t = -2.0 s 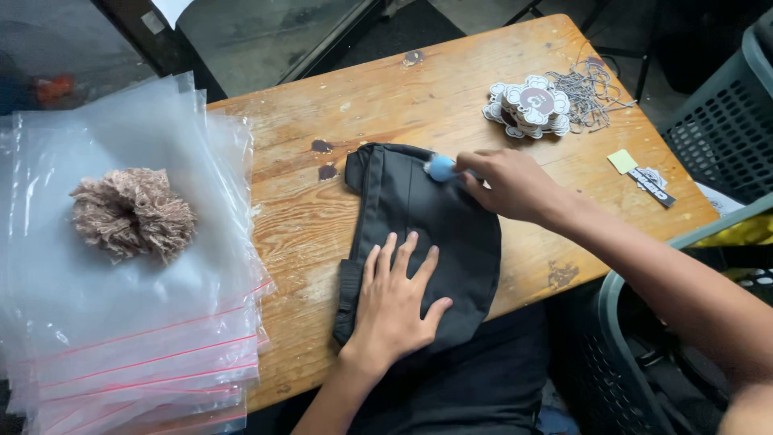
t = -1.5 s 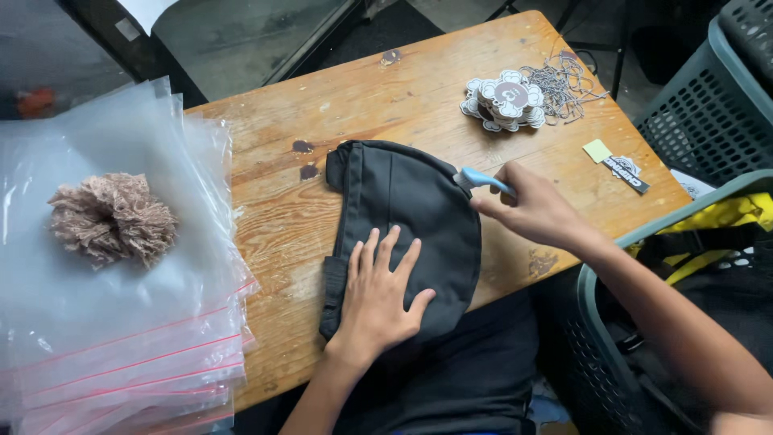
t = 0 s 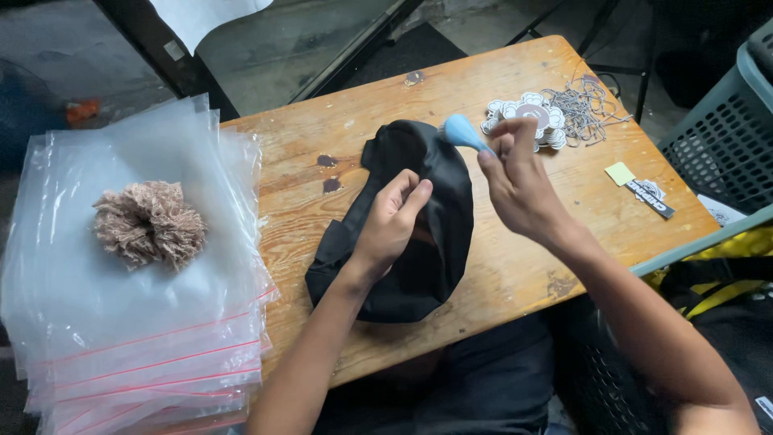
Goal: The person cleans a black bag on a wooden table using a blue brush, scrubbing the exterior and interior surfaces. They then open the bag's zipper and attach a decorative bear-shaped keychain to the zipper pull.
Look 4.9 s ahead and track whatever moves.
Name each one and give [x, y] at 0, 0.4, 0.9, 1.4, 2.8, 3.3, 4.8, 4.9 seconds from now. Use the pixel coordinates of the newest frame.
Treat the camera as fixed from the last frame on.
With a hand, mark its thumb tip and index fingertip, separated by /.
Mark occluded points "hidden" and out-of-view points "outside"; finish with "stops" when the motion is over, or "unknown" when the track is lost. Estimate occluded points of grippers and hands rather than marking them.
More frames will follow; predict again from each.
black zippered bag: [405, 230] [404, 226] [421, 228] [425, 222] [411, 212] [415, 227] [395, 234] [400, 240]
blue brush: [481, 146] [477, 210] [522, 223] [497, 190] [510, 261] [493, 200] [461, 237] [438, 264]
left hand: [421, 181]/[421, 198] [431, 171]/[428, 191] [423, 159]/[427, 181] [453, 221]/[444, 240] [458, 234]/[453, 242] [369, 268]/[335, 250] [396, 308]/[379, 282] [404, 314]/[380, 286]
right hand: [487, 149]/[498, 136] [479, 216]/[483, 220] [497, 236]/[497, 223] [476, 204]/[496, 198] [507, 270]/[505, 258] [481, 228]/[500, 218] [465, 252]/[463, 232] [442, 275]/[436, 259]

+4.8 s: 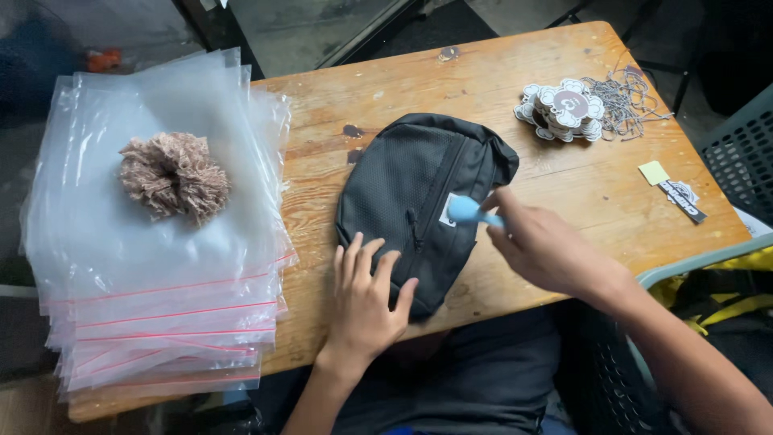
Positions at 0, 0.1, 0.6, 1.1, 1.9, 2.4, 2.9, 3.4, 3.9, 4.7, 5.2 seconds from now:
black zippered bag: [418, 208] [424, 214] [427, 217] [426, 212] [429, 218] [424, 213] [426, 223] [428, 219] [430, 203] [415, 181] [413, 178]
blue brush: [486, 217] [459, 242] [442, 197] [421, 218] [456, 289] [384, 264] [370, 183] [487, 100] [573, 183] [576, 173] [593, 191]
left hand: [412, 282]/[398, 254] [420, 288]/[399, 258] [410, 284]/[393, 271] [409, 285]/[391, 268] [406, 296]/[373, 292] [393, 294]/[360, 280] [396, 294]/[379, 268] [401, 294]/[380, 268] [430, 281]/[398, 258] [398, 254]/[379, 231] [404, 256]/[386, 230]
right hand: [489, 232]/[488, 213] [462, 253]/[458, 237] [455, 200]/[449, 197] [434, 227]/[425, 220] [457, 289]/[451, 286] [396, 271]/[388, 264] [392, 189]/[386, 187] [503, 114]/[500, 102] [575, 190]/[581, 183] [584, 185]/[594, 176] [455, 203]/[457, 198]

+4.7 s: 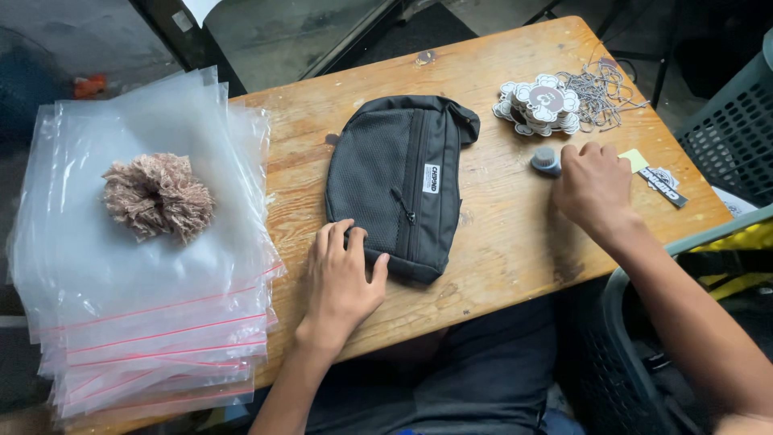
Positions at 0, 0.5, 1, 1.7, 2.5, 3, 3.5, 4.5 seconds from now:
black zippered bag: [396, 185] [394, 182] [393, 182] [388, 184] [396, 187] [398, 182] [409, 179] [419, 183]
blue brush: [556, 167] [571, 183] stops
left hand: [384, 258]/[364, 237] [390, 260]/[371, 235] [443, 267]/[398, 238] [375, 256]/[370, 262] [394, 272]/[373, 256] [365, 256]/[348, 249] [361, 249]/[359, 245] [369, 241]/[368, 245]
right hand: [566, 178]/[574, 169] [437, 204]/[440, 199] [432, 193]/[434, 189] [473, 172]/[475, 126] [477, 154]/[488, 133] [468, 200]/[483, 149] [397, 240]/[388, 231] [387, 256]/[374, 238]

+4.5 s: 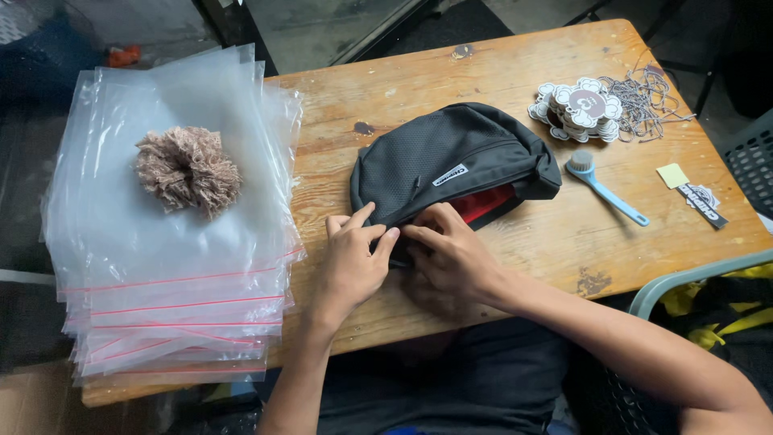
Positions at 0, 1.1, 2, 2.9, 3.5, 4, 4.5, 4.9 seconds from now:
bear-shaped tag: [587, 103] [587, 103] [587, 103] [587, 103] [585, 106] [587, 103] [579, 115] [563, 145]
left hand: [395, 233]/[393, 237] [438, 270]/[416, 242] [449, 286]/[435, 271] [490, 212]/[484, 217] [572, 155]/[573, 157] [565, 139]/[563, 142] [577, 121]/[570, 135] [563, 153]/[563, 156]
right hand: [411, 250]/[400, 231] [444, 240]/[450, 242] [449, 237]/[449, 231] [514, 220]/[517, 214] [585, 128]/[591, 102] [595, 121]/[594, 124] [578, 137]/[589, 138] [672, 95]/[674, 90]

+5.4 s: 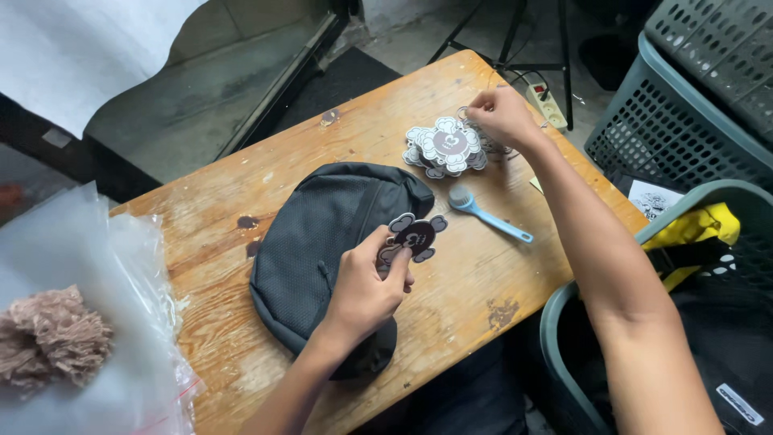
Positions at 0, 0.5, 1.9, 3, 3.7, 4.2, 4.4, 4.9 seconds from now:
bear-shaped tag: [414, 238] [339, 278] [301, 317] [304, 322] [307, 309] [296, 312] [295, 309] [300, 316]
small metal ball chain: [466, 115] hidden [314, 303] [316, 304] [313, 307] [324, 295] [331, 285] [336, 282]
left hand: [407, 251]/[416, 250] [333, 284]/[336, 278] [305, 319]/[300, 327] [309, 325]/[302, 331] [297, 319]/[303, 322] [297, 322]/[307, 318] [292, 320]/[304, 315] [302, 338]/[308, 314]
right hand: [467, 112]/[466, 110] [470, 52]/[469, 49] [322, 301]/[313, 305] [323, 301]/[316, 303] [326, 302]/[313, 282] [328, 300]/[321, 301] [339, 277]/[333, 274] [347, 275]/[339, 273]

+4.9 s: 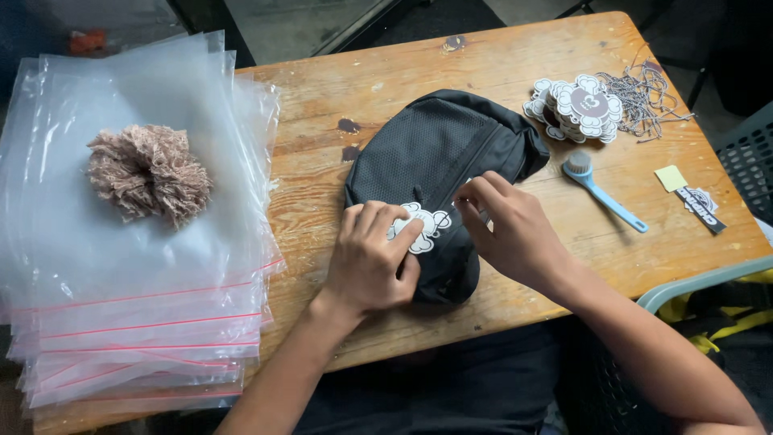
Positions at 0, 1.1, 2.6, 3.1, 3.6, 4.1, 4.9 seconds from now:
bear-shaped tag: [418, 227] [430, 222] [424, 210] [425, 215] [425, 214] [426, 207] [423, 200]
small metal ball chain: [452, 208] [445, 219] [431, 233] [429, 240] [432, 240] [432, 234] [431, 229]
left hand: [405, 251]/[420, 229] [444, 305]/[443, 283] [424, 235]/[425, 234] [425, 240]/[427, 240] [429, 241]/[430, 238] [425, 228]/[425, 232] [427, 226]/[426, 232]
right hand: [464, 204]/[459, 200] [449, 219]/[449, 221] [442, 238]/[437, 235] [439, 244]/[438, 243] [442, 248]/[442, 244] [437, 240]/[438, 237] [442, 230]/[435, 227]

